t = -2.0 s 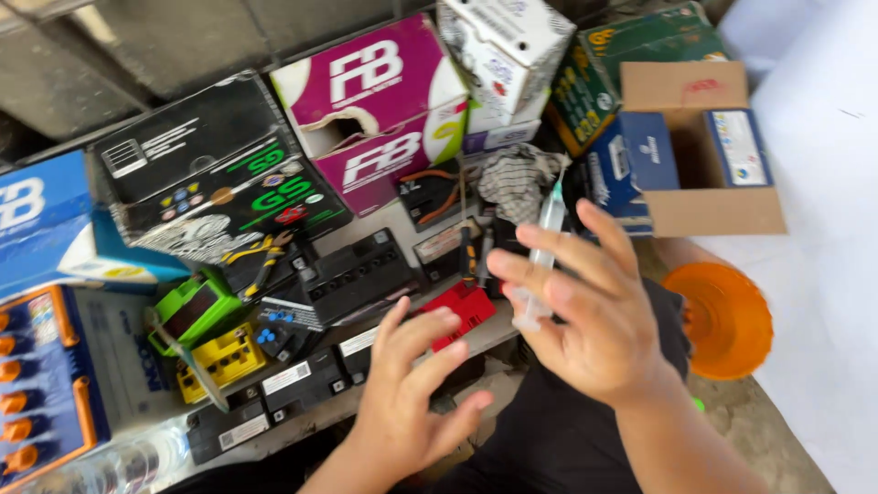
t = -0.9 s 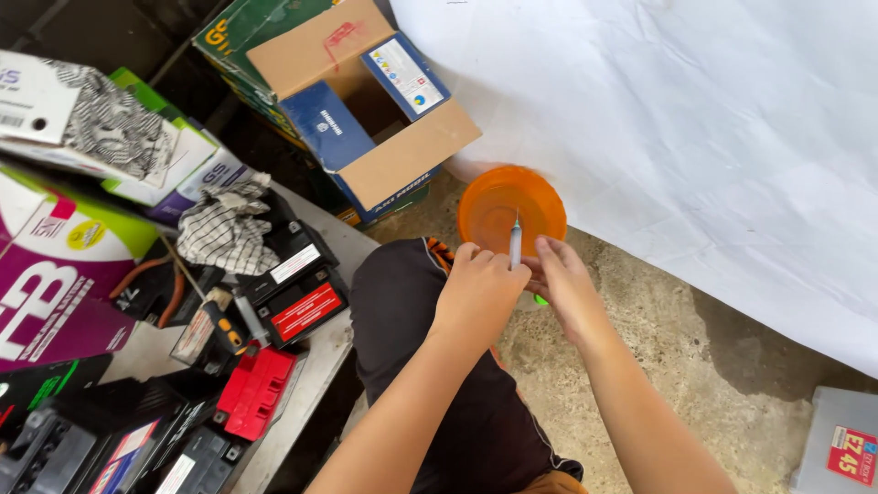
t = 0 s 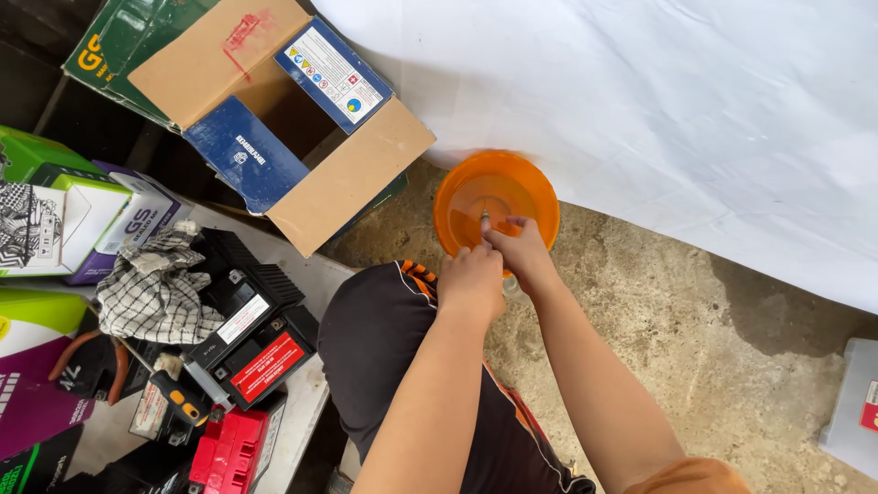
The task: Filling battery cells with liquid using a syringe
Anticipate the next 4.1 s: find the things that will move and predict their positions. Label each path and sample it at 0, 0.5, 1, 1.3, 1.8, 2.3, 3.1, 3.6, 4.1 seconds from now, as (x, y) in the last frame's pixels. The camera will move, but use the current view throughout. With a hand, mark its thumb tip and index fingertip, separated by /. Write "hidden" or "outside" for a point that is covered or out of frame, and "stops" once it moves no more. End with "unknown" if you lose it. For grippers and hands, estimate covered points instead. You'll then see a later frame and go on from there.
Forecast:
left hand: (486, 289)/(491, 268) (497, 293)/(493, 257) (493, 291)/(495, 269) (493, 292)/(494, 271) (494, 292)/(494, 276) (495, 296)/(493, 281) (497, 294)/(492, 285) (494, 293)/(494, 289) (492, 295)/(495, 292)

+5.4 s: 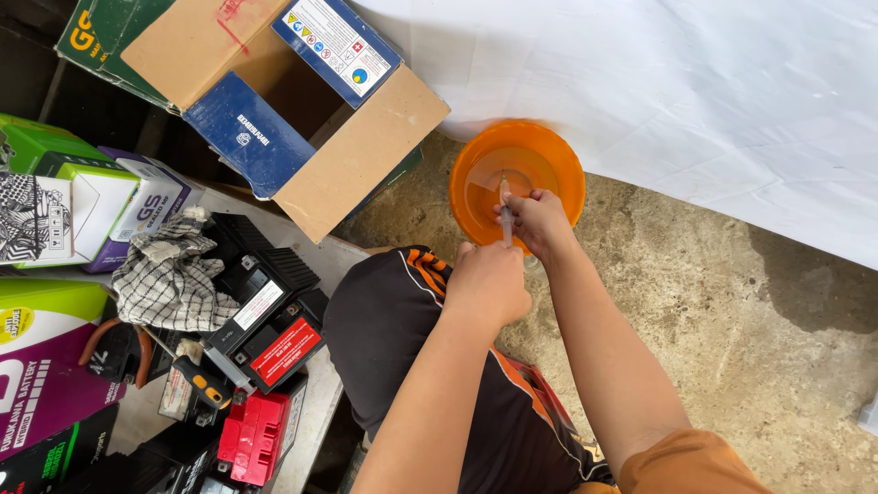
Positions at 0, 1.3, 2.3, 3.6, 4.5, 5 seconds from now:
clear plastic syringe with needle: (506, 214) (514, 264) outside outside outside outside
black battery with open cell holes: hidden outside outside (185, 487) stops
left hand: (500, 283)/(508, 268) (514, 348)/(522, 338) outside outside outside outside
right hand: (507, 190)/(534, 193) (532, 252)/(522, 218) outside outside outside outside

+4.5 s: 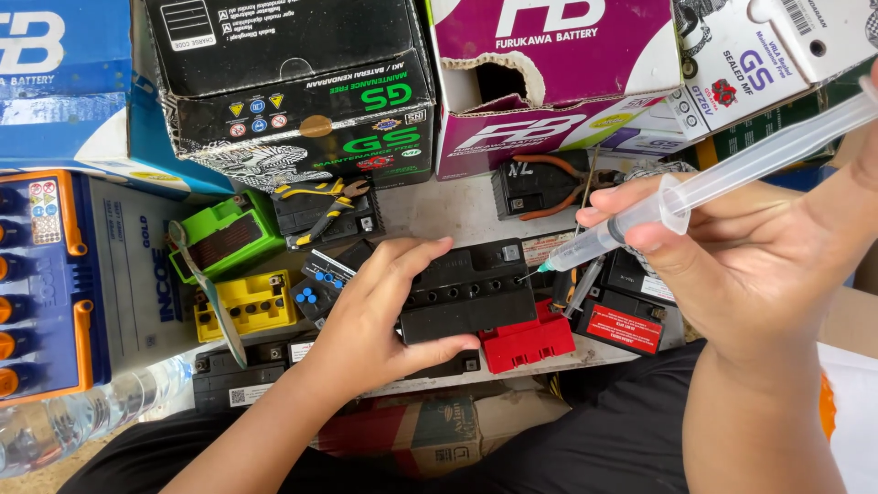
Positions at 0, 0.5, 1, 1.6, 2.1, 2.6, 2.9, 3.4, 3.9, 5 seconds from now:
right hand: (636, 227)/(852, 95) (636, 227)/(844, 107) (636, 230)/(846, 114) (642, 228)/(845, 118) (648, 229)/(851, 123) (650, 226)/(858, 124) (647, 226)/(852, 129) (648, 226)/(847, 130) (646, 228)/(849, 151) (650, 227)/(828, 149)

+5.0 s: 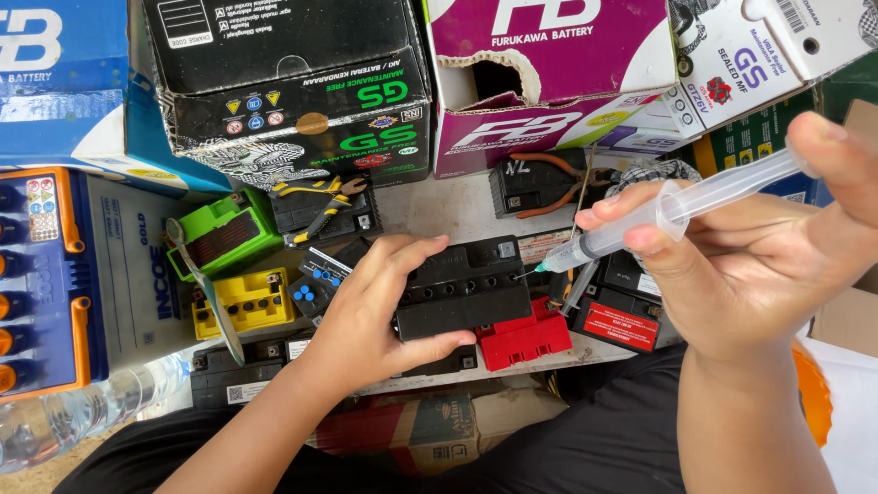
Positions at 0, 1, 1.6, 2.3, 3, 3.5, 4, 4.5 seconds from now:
clear plastic syringe with needle: (658, 214) (634, 214) (646, 214) (635, 219) (640, 218) (628, 223) stops
left hand: (470, 340)/(444, 241) (307, 315)/(381, 192) (185, 422)/(209, 444) (474, 350)/(434, 232) (463, 343)/(437, 240) stops
right hand: (640, 221)/(809, 140) (620, 217)/(776, 143) (617, 221)/(672, 159) (611, 220)/(757, 159) (624, 220)/(760, 155) (618, 220)/(724, 152) (615, 222)/(730, 161) (614, 227)/(721, 161)

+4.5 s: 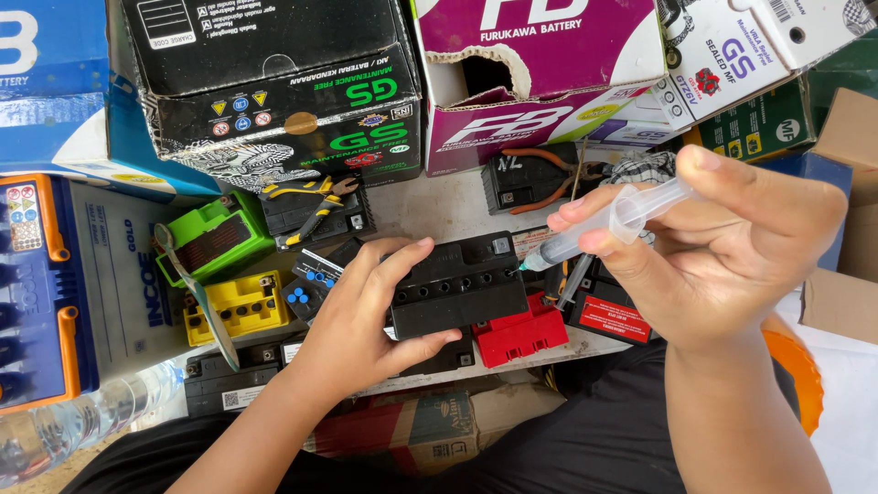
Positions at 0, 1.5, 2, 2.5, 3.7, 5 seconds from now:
clear plastic syringe with needle: (613, 221) (611, 225) (617, 224) (621, 225) (625, 225) outside
black battery with open cell holes: (456, 284) (455, 285) (455, 285) (455, 285) (454, 285) (442, 255)
left hand: (454, 340)/(427, 244) (452, 340)/(428, 245) (453, 341)/(428, 244) (453, 340)/(427, 243) (451, 340)/(427, 244) (505, 387)/(473, 300)
right hand: (599, 222)/(703, 153) (606, 229)/(695, 170) (615, 224)/(705, 171) (626, 219)/(706, 169) (640, 221)/(722, 182) outside

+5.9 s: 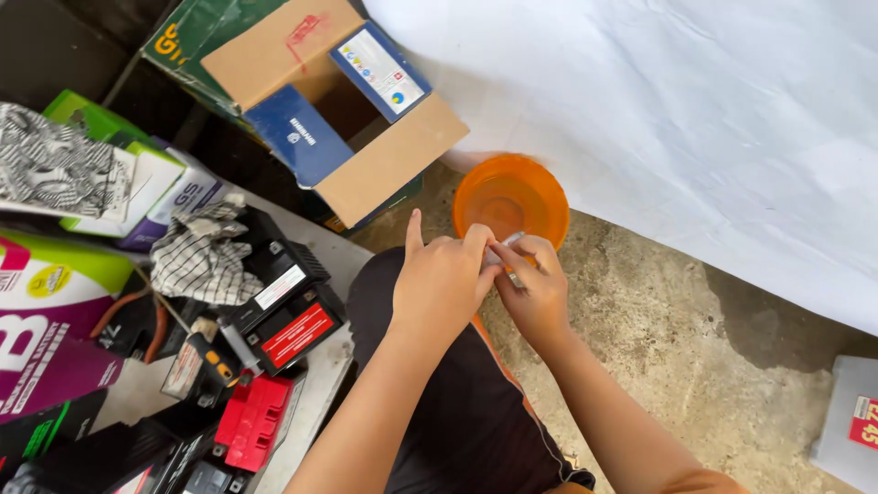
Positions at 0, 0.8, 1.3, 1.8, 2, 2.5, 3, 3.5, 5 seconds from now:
clear plastic syringe with needle: (505, 254) (516, 214) (521, 197) (517, 204) (521, 205) (515, 205) (519, 203) stops
left hand: (489, 273)/(481, 247) (506, 216)/(505, 208) (521, 234)/(520, 223) (516, 245)/(513, 232) (514, 249)/(511, 236) (514, 251)/(510, 233) (512, 251)/(510, 235) (515, 249)/(511, 241) (517, 255)/(516, 245)
right hand: (490, 258)/(493, 243) (522, 200)/(497, 217) (522, 198)/(508, 212) (515, 209)/(510, 225) (513, 209)/(512, 223) (514, 205)/(512, 219) (515, 207)/(510, 224) (516, 212)/(511, 225) (522, 203)/(516, 220)

